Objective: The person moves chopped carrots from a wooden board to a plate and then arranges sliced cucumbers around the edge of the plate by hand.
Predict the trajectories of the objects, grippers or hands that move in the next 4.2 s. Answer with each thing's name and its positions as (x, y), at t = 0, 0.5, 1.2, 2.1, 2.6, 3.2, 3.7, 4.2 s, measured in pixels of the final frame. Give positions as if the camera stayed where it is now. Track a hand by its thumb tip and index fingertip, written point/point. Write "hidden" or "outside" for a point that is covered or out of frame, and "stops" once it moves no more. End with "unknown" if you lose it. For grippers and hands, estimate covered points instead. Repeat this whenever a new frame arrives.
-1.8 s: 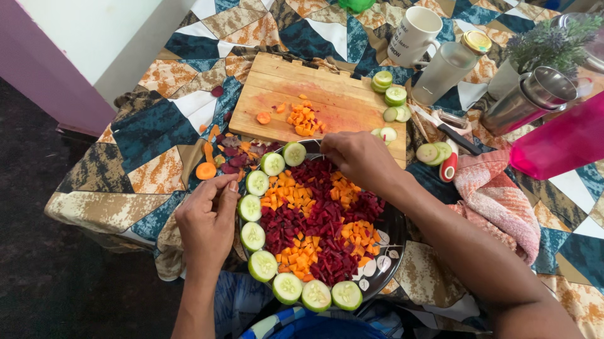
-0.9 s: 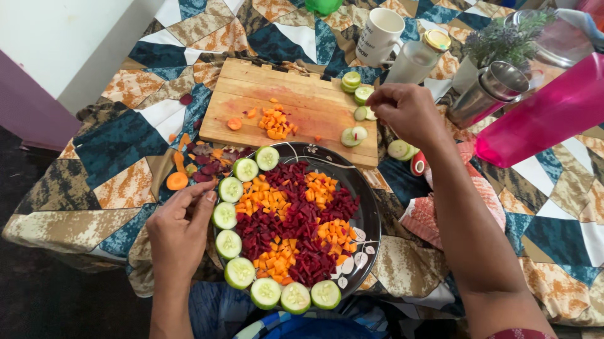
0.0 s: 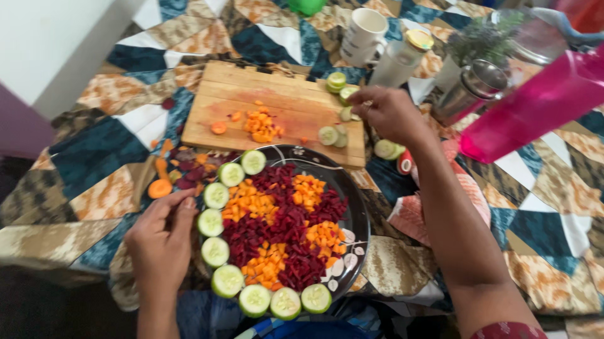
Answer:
cucumber slice: (348, 92) (348, 92) (348, 92) (349, 97) (286, 148) (276, 156) stops
small cucumber slice: hidden (381, 147) (356, 132) stops
right hand: (354, 111)/(350, 101) (384, 159)/(380, 137) (355, 134)/(357, 121) (355, 89)/(361, 89) (289, 139)/(282, 134) (274, 151)/(270, 144) (340, 85)/(336, 80) (346, 100)/(354, 91)

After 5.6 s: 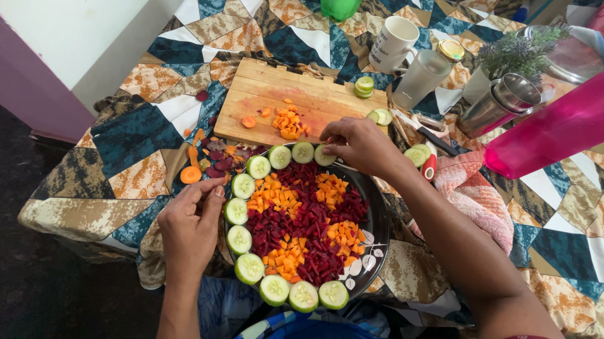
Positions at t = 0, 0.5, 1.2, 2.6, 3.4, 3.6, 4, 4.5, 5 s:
pinch of chopped carrots: hidden (291, 132) (285, 123) (332, 171) (330, 166) (330, 176) stops
right hand: (325, 151)/(326, 140) (298, 124)/(285, 110) (284, 116)/(278, 114) (339, 173)/(333, 172) (346, 162)/(332, 160) (344, 163)/(340, 158) (354, 162)/(349, 160) (355, 175)/(341, 171) (343, 167)/(338, 165)

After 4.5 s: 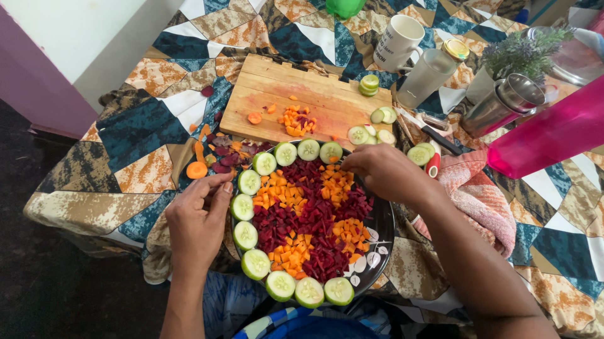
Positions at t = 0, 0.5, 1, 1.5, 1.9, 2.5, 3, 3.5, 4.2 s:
right hand: (357, 170)/(344, 166) (346, 162)/(341, 160) (344, 163)/(336, 161) (349, 159)/(336, 157) (350, 161)/(337, 159) (355, 163)/(341, 159) (360, 162)/(346, 157) (358, 167)/(341, 161) (365, 169)/(364, 158)

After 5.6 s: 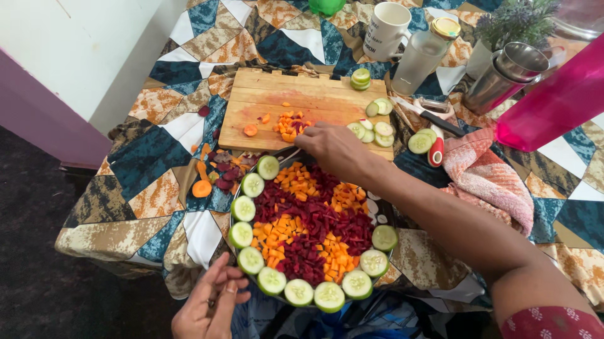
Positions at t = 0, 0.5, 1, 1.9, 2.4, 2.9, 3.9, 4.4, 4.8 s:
cucumber slice: (382, 106) (384, 105) (386, 105) (317, 131) (275, 163) stops
thick cucumber end piece: (361, 75) (361, 75) (361, 75) (361, 75) (361, 75) (361, 75) (359, 86) (349, 101) (349, 101)
left hand: (231, 285)/(225, 261) (224, 291)/(211, 272) (209, 215)/(198, 200) (218, 213)/(209, 198) (218, 214)/(211, 198) (219, 214)/(212, 198) (222, 210)/(210, 197) (222, 209)/(211, 197) (218, 212)/(211, 198)
right hand: (315, 149)/(308, 147) (368, 86)/(358, 85) (393, 105)/(379, 93) (326, 121)/(317, 112) (282, 158)/(273, 152) (281, 159)/(272, 154) (356, 94)/(348, 82) (364, 91)/(356, 73) (362, 89)/(360, 76)

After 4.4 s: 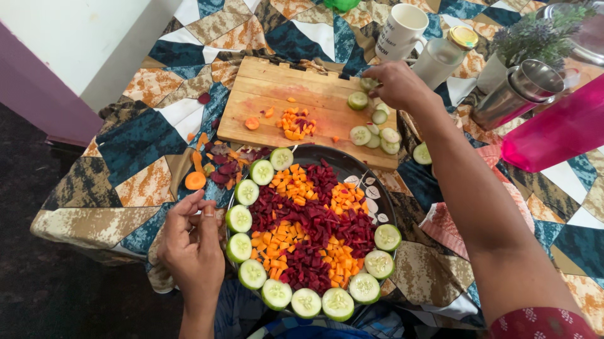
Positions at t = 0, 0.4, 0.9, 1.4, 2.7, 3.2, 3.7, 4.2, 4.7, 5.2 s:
cucumber slice: (370, 84) (368, 86) (365, 76) (293, 165) (302, 166) stops
left hand: (212, 207)/(201, 194) (207, 209)/(201, 194) (207, 208)/(201, 193) (206, 211)/(199, 193) (208, 208)/(199, 195) (209, 207)/(200, 195) (210, 205)/(201, 192) (210, 232)/(209, 211) (215, 273)/(205, 250) (192, 205)/(182, 186)
right hand: (370, 92)/(364, 72) (368, 90)/(367, 76) (371, 67)/(371, 59) (305, 142)/(300, 139) (339, 161)/(332, 157) (336, 164)/(324, 161) (363, 170)/(362, 153) (353, 157)/(342, 151) (389, 99)/(383, 93) (397, 132)/(399, 127)

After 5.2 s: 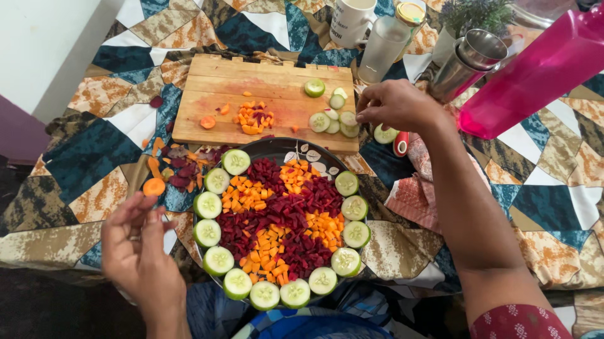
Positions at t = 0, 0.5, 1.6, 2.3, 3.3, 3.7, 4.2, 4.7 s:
small cucumber slice: (348, 119) (343, 116) (253, 152) stops
thin cucumber slice: (385, 134) (385, 134) (385, 134) (385, 134) (341, 120) (298, 121) hidden hidden
left hand: (153, 215)/(140, 197) (169, 199)/(160, 184) (183, 198)/(179, 186) (180, 199)/(175, 186) (184, 196)/(177, 185) (186, 199)/(181, 189) stops
right hand: (358, 119)/(361, 114) (340, 137)/(342, 106) (256, 141)/(255, 136) (341, 85)/(333, 73) (349, 117)/(348, 108) (305, 115)/(302, 108) (285, 114)/(283, 108) (261, 122)/(253, 117)

